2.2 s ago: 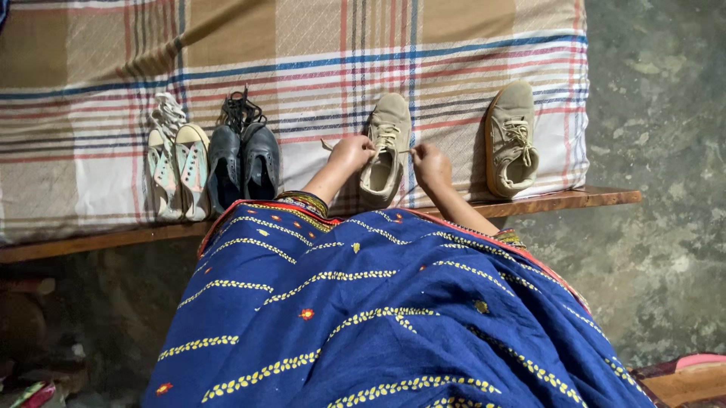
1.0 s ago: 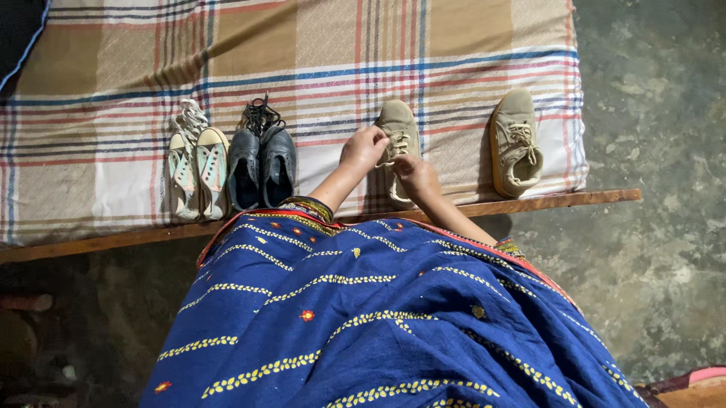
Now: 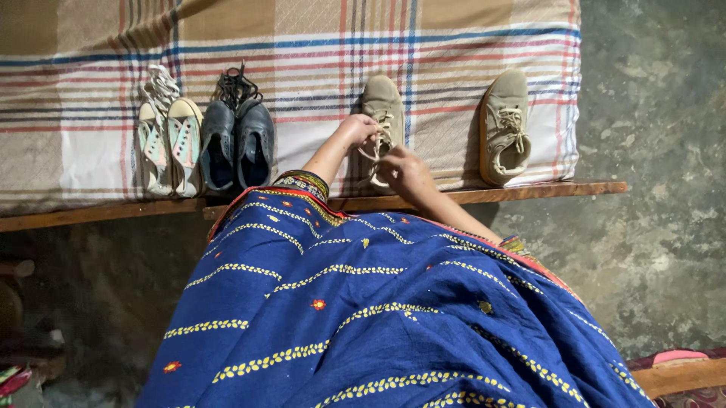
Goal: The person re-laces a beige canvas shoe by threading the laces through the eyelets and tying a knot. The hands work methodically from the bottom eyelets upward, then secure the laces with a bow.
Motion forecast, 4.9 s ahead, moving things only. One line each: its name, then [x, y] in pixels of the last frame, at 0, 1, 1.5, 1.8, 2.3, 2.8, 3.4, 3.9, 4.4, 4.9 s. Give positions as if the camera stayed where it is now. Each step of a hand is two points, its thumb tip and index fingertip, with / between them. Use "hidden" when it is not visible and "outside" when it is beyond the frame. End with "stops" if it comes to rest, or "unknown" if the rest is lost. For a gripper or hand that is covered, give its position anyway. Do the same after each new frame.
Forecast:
beige shoelace: [381, 138] [387, 131] [397, 116] [398, 116] [401, 117] [395, 126] [391, 124] [391, 131] [390, 129] [389, 135]
left hand: [382, 128]/[383, 130] [367, 136]/[366, 132] [401, 120]/[401, 114] [410, 128]/[409, 120] [397, 143]/[399, 129] [387, 145]/[393, 141] [396, 137]/[396, 136] [391, 140]/[390, 140] [388, 147]/[391, 145] [370, 140]/[367, 140]
right hand: [382, 171]/[379, 165] [404, 131]/[406, 124] [400, 142]/[398, 134] [394, 144]/[395, 141] [401, 132]/[400, 135] [399, 144]/[402, 129] [395, 144]/[403, 140] [447, 138]/[454, 139] [399, 146]/[400, 143] [418, 145]/[416, 146]

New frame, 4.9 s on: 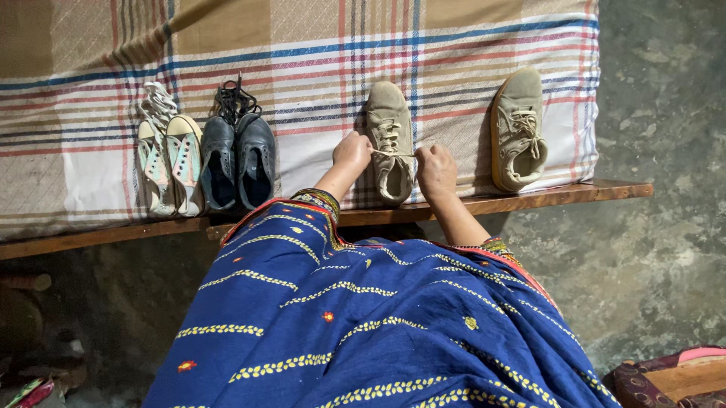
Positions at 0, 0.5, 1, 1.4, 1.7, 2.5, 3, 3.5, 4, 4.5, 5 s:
beige shoelace: [390, 145] [392, 140] [398, 134] [397, 130] [396, 131] [395, 130] [395, 130] [388, 126] [388, 131] [390, 138] [389, 143]
left hand: [371, 150]/[369, 150] [376, 146]/[378, 145] [391, 153]/[393, 149] [400, 152]/[410, 135] [395, 154]/[397, 143] [395, 149]/[393, 140] [399, 152]/[396, 147] [387, 148]/[390, 147] [402, 143]/[404, 147] [383, 148]/[384, 146] [378, 151]/[376, 149]
right hand: [419, 155]/[417, 156] [401, 151]/[404, 138] [403, 143]/[404, 144] [402, 142]/[406, 143] [399, 145]/[404, 146] [404, 137]/[405, 140] [402, 137]/[404, 138] [399, 149]/[397, 133] [395, 153]/[402, 153] [412, 153]/[416, 155] [414, 150]/[416, 149]

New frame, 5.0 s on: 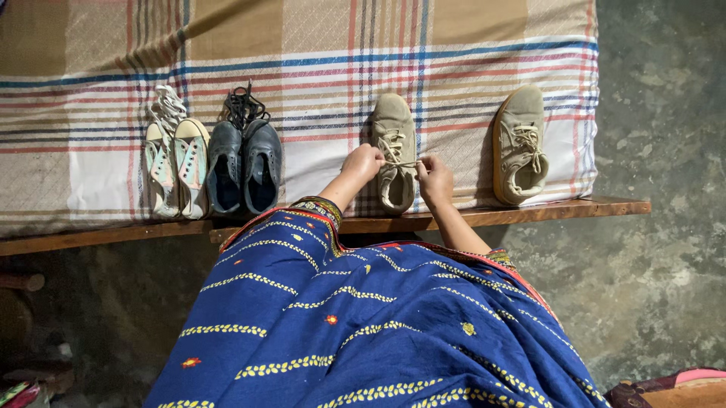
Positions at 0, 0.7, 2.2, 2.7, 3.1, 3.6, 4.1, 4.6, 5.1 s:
left hand: [383, 162]/[380, 161] [393, 159]/[397, 154] [395, 155]/[394, 155] [396, 165]/[393, 162] [395, 162]/[392, 159] [397, 160]/[393, 157] [391, 155]/[389, 152] [368, 156]/[365, 155] [388, 176]/[368, 153]
right hand: [418, 163]/[419, 162] [398, 159]/[401, 156] [392, 176]/[390, 172] [399, 164]/[398, 159] [390, 173]/[398, 167] [401, 163]/[402, 159] [405, 169]/[406, 164] [416, 178]/[416, 176] [386, 183]/[408, 162]

